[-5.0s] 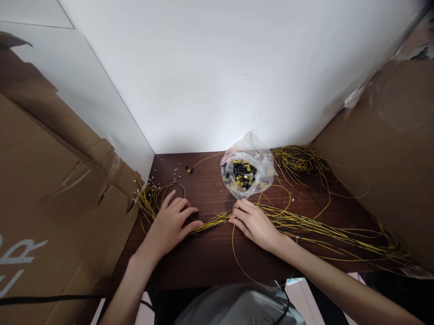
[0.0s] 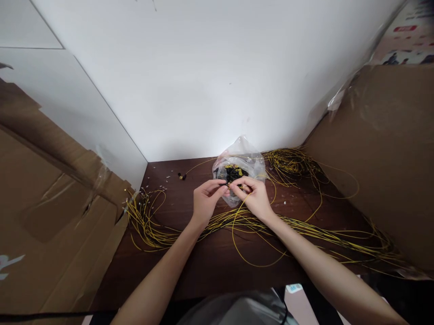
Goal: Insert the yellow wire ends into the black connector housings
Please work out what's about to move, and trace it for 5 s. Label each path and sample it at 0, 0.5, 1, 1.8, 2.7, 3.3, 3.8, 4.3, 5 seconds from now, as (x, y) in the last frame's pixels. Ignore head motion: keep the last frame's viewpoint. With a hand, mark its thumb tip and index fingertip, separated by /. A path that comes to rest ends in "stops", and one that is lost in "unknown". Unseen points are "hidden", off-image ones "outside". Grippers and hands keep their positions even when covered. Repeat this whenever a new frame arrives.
right hand: (232, 185)/(231, 189) (233, 188)/(233, 191) (232, 185)/(231, 190) (232, 186)/(233, 194) (232, 186)/(233, 199) (232, 187)/(233, 199) (231, 187)/(233, 200) (231, 187)/(230, 199) (231, 187)/(234, 196)

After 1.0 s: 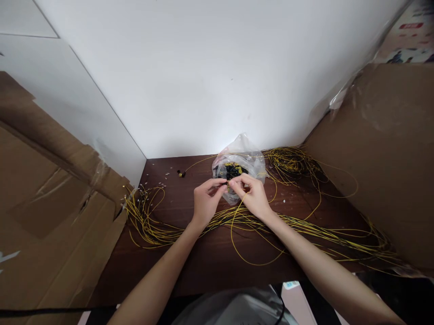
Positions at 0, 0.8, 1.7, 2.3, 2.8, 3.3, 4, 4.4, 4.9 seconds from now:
right hand: (232, 182)/(230, 187) (232, 184)/(232, 192) (232, 184)/(232, 197) (232, 184)/(233, 197) (231, 185)/(233, 197) (231, 185)/(230, 196) (231, 185)/(234, 194) (232, 185)/(232, 191) (233, 183)/(230, 184)

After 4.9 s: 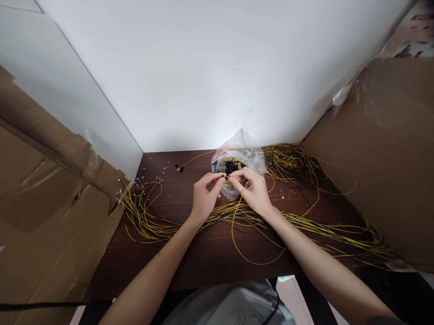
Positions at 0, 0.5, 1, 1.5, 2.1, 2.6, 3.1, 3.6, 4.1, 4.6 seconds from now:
single yellow wire: (232, 227) (235, 227) (235, 227) (251, 227) (231, 227) (251, 227) (262, 229) (250, 227) (275, 230) (256, 229)
right hand: (232, 179)/(229, 179) (234, 177)/(232, 180) (231, 180)/(228, 178) (240, 173)/(238, 173) (232, 181)/(228, 179) (244, 171)/(242, 171) (238, 175)/(240, 160) (233, 179)/(230, 181) (246, 169)/(243, 170) (233, 177)/(229, 170)

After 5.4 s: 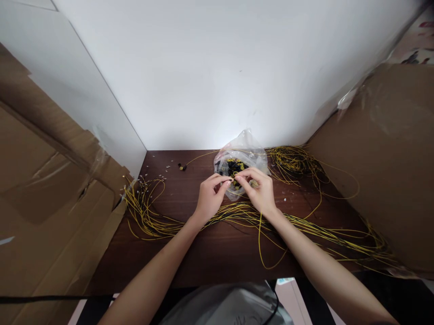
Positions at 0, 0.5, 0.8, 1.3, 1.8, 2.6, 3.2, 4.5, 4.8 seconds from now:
single yellow wire: (260, 229) (280, 231) (267, 230) (262, 229) (270, 230) (259, 230) (266, 230) (291, 207) (293, 204)
right hand: (238, 177)/(236, 180) (248, 170)/(245, 170) (236, 180)/(233, 177) (236, 180)/(233, 182) (245, 172)/(243, 172) (241, 175)/(240, 176) (241, 175)/(242, 165) (252, 167)/(251, 168) (258, 164)/(258, 166)

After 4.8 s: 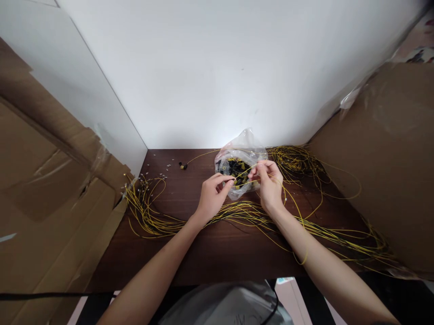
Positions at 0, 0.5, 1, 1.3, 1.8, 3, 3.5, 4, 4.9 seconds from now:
single yellow wire: (294, 204) (306, 197) (311, 194) (310, 196) (313, 199) (218, 236) (212, 235) (213, 236) (246, 232)
left hand: (233, 182)/(236, 180) (234, 184)/(235, 177) (231, 182)/(233, 180) (239, 187)/(238, 183) (239, 189)/(237, 181) (230, 183)/(229, 184) (229, 179)/(226, 180) (228, 177)/(225, 177) (230, 177)/(227, 183)
right hand: (260, 164)/(259, 165) (262, 162)/(262, 164) (266, 159)/(266, 162) (259, 162)/(260, 165) (250, 168)/(249, 170) (230, 187)/(231, 183) (232, 184)/(234, 176) (231, 183)/(231, 180) (235, 179)/(232, 175)

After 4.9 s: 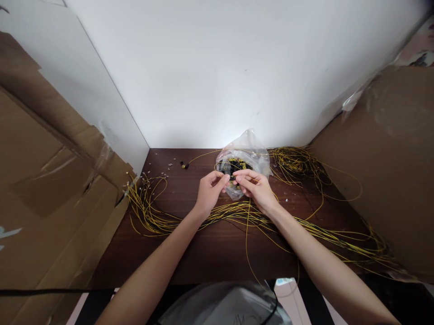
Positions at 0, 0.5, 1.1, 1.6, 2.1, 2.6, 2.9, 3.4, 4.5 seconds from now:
single yellow wire: (247, 231) (249, 229) (249, 227) (248, 227) (249, 227) (249, 228) (249, 226) (248, 226) (247, 222)
left hand: (232, 177)/(229, 182) (228, 174)/(226, 181) (232, 177)/(229, 181) (231, 176)/(229, 177) (221, 171)/(221, 176) (233, 179)/(232, 182) (229, 175)/(227, 184) (234, 180)/(233, 178) (232, 180)/(230, 178)
right hand: (237, 178)/(234, 175) (235, 179)/(234, 178) (236, 178)/(234, 181) (237, 176)/(237, 183) (235, 177)/(235, 185) (235, 178)/(237, 191) (236, 176)/(234, 189) (238, 174)/(236, 191) (231, 182)/(233, 184)

